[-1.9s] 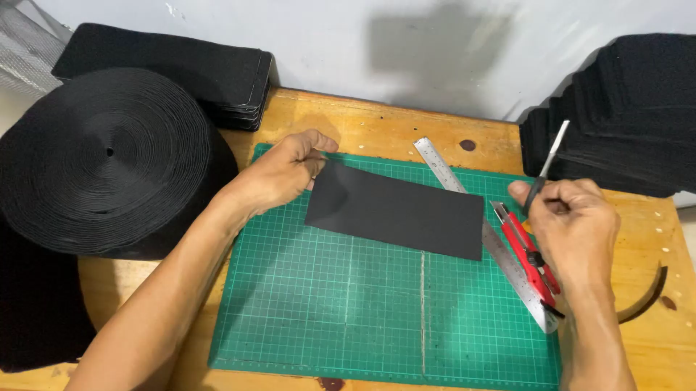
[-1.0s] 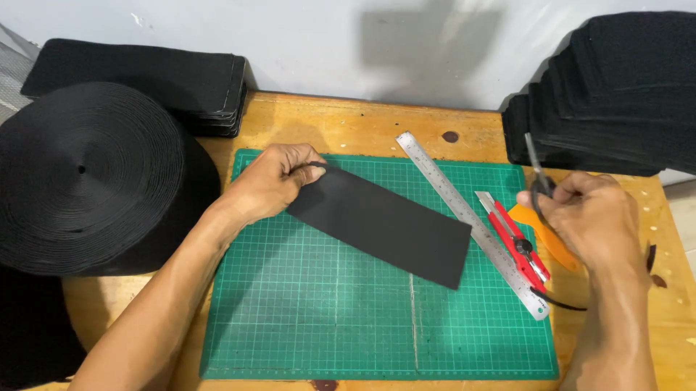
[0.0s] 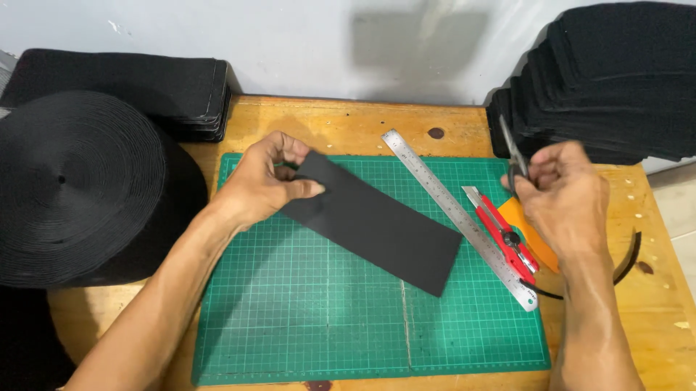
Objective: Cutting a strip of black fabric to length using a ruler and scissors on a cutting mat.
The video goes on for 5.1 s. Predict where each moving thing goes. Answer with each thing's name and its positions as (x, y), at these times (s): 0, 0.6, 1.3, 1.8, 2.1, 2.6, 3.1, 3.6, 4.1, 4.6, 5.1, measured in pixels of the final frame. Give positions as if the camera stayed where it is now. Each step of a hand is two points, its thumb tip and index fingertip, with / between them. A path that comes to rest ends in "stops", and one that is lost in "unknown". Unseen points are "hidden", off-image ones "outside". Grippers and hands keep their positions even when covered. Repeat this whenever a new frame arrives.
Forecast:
black rectangular fabric strip: (370, 224) (360, 225) (361, 247) (346, 241) (341, 249) (346, 259) (352, 264) (339, 253) (331, 264) stops
black-handled scissors: (515, 163) (397, 209) (397, 225) (408, 210) (410, 202) (388, 219) (387, 217) (413, 214) (406, 220) stops
left hand: (319, 190)/(305, 158) (337, 151)/(317, 143) (374, 160)/(368, 152) (369, 164)/(358, 141) (372, 171)/(367, 155) (374, 171)/(370, 166) (370, 172)/(370, 160) (370, 168)/(362, 150) (372, 173)/(367, 154) (375, 175)/(367, 155) (377, 176)/(369, 157)
right hand: (511, 177)/(532, 165) (399, 231)/(407, 193) (401, 243)/(408, 225) (407, 231)/(399, 214) (402, 226)/(407, 194) (401, 238)/(406, 209) (399, 234)/(408, 213) (401, 235)/(409, 248) (392, 239)/(408, 254) (390, 239)/(405, 254) (391, 240)/(409, 261)

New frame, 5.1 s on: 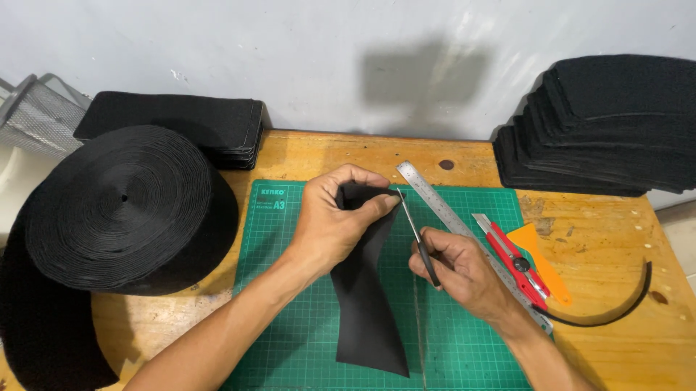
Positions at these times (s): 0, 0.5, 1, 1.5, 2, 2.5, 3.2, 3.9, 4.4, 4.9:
black rectangular fabric strip: (356, 277) (361, 276) (376, 295) (380, 297) (383, 298) (382, 298) (365, 294) (347, 285) (345, 287) (338, 283)
left hand: (394, 199)/(387, 182) (398, 197)/(389, 190) (412, 211)/(403, 205) (415, 213)/(405, 207) (417, 215)/(407, 208) (417, 215)/(407, 208) (411, 215)/(404, 207) (405, 213)/(397, 201) (404, 217)/(395, 204) (396, 217)/(376, 201)
right hand: (406, 258)/(423, 278) (413, 257)/(425, 273) (416, 270)/(418, 272) (418, 273)/(419, 273) (418, 275)/(417, 275) (417, 278)/(407, 271) (413, 278)/(411, 279) (410, 277)/(410, 280) (409, 279)/(410, 282) (408, 281)/(412, 286)

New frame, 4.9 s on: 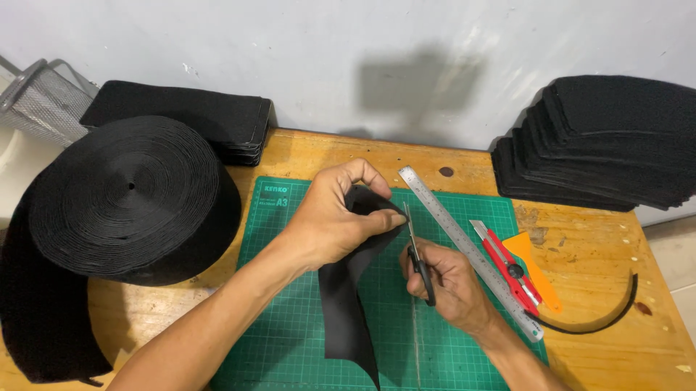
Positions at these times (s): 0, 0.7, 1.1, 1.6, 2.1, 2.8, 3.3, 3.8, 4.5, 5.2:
black rectangular fabric strip: (341, 279) (332, 276) (328, 276) (327, 277) (346, 268) (354, 263) (340, 270) (334, 276) (326, 277) (324, 276)
black-handled scissors: (416, 253) (412, 256) (412, 258) (416, 256) (439, 229) (451, 223) (427, 248) (419, 253) stops
left hand: (401, 218)/(383, 200) (395, 221)/(380, 203) (390, 222)/(377, 206) (391, 220)/(377, 204) (396, 198)/(374, 189) (388, 186)/(375, 173) (400, 208)/(375, 191) (398, 219)/(373, 195) (390, 225)/(372, 203) (389, 221)/(369, 200)
right hand: (412, 279)/(413, 285) (407, 281)/(415, 289) (404, 284)/(414, 291) (418, 282)/(413, 289) (425, 242)/(423, 257) (439, 230)/(435, 253) (426, 273)/(420, 278) (417, 279)/(414, 282) (407, 282)/(414, 288) (407, 271)/(417, 284)

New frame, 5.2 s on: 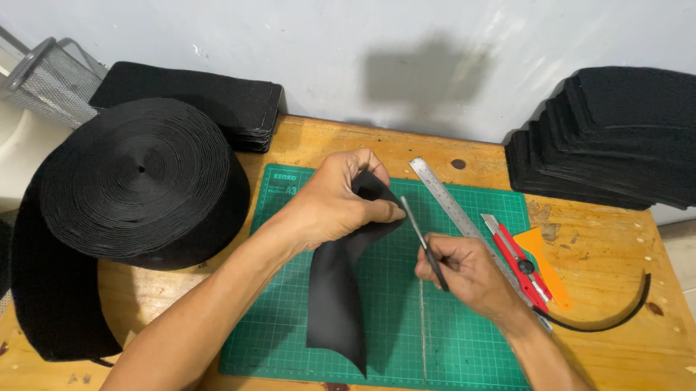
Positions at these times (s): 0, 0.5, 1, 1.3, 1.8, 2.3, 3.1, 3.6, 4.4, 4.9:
black rectangular fabric strip: (334, 266) (368, 270) (376, 261) (364, 253) (370, 277) (388, 255) (379, 224) (383, 229) (392, 239) (398, 249)
black-handled scissors: (427, 249) (523, 196) (488, 200) (437, 222) (464, 213) (465, 218) (434, 240) stops
left hand: (401, 213)/(382, 190) (411, 203)/(406, 186) (409, 206)/(402, 205) (410, 190)/(406, 194) (421, 257)/(406, 240) (430, 228)/(429, 221) (407, 185)/(412, 189) (413, 191)/(415, 197) (427, 199)/(425, 205) (429, 204)/(424, 211)
right hand: (418, 263)/(427, 277) (516, 210)/(475, 200) (461, 220)/(487, 202) (417, 250)/(435, 226) (437, 234)/(465, 212) (436, 234)/(465, 216) (424, 253)/(433, 270) (426, 253)/(430, 270) (428, 256)/(426, 265) (436, 259)/(428, 273)

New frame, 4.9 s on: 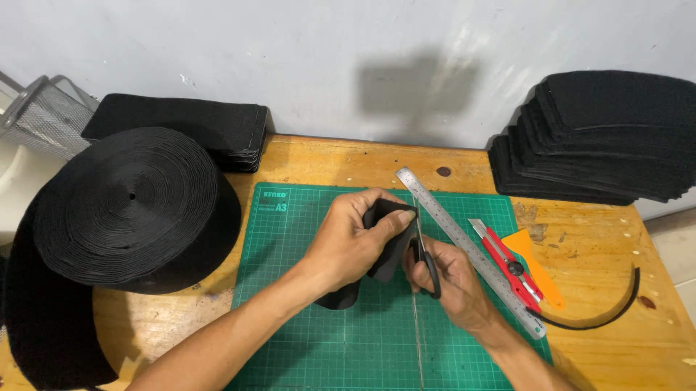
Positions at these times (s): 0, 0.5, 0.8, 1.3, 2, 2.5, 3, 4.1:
black rectangular fabric strip: (383, 258) (385, 259) (384, 259) (378, 261) (369, 257) (368, 257) (362, 257) (354, 257)
left hand: (410, 213)/(406, 221) (411, 213)/(409, 221) (409, 212)/(408, 220) (410, 217)/(407, 225) (402, 217)/(403, 224) (401, 218)/(400, 231) (400, 222)/(396, 234) (394, 227)/(386, 238)
right hand: (418, 266)/(415, 281) (419, 269)/(413, 280) (416, 269)/(415, 284) (415, 270)/(420, 285) (410, 272)/(411, 284) (414, 274)/(414, 287) (409, 278)/(416, 288) (408, 282)/(415, 290)

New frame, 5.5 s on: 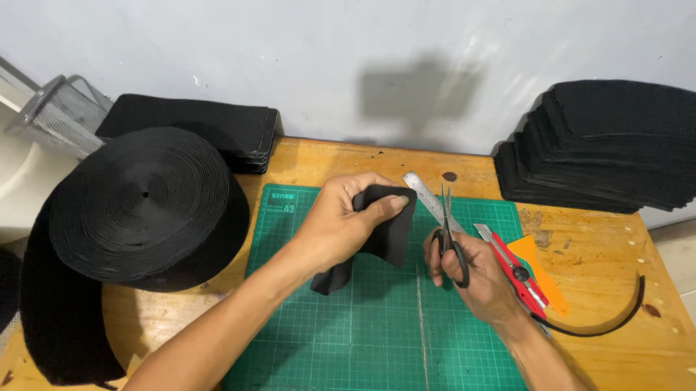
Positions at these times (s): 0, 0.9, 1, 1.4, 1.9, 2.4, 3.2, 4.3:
black rectangular fabric strip: (377, 240) (390, 250) (389, 252) (391, 254) (382, 250) (380, 251) (378, 247) (383, 251)
black-handled scissors: (447, 237) (430, 249) (429, 251) (427, 249) (431, 249) (428, 249) stops
left hand: (401, 201)/(405, 200) (413, 206)/(414, 209) (411, 209)/(414, 207) (418, 213)/(414, 212) (413, 209)/(414, 213) (411, 212)/(409, 218) (410, 209)/(406, 221) (410, 208)/(410, 217)
right hand: (444, 254)/(435, 272) (417, 260)/(422, 277) (415, 260)/(421, 276) (423, 262)/(426, 285) (425, 268)/(421, 280) (417, 269)/(421, 281) (421, 270)/(421, 285) (426, 272)/(422, 286)

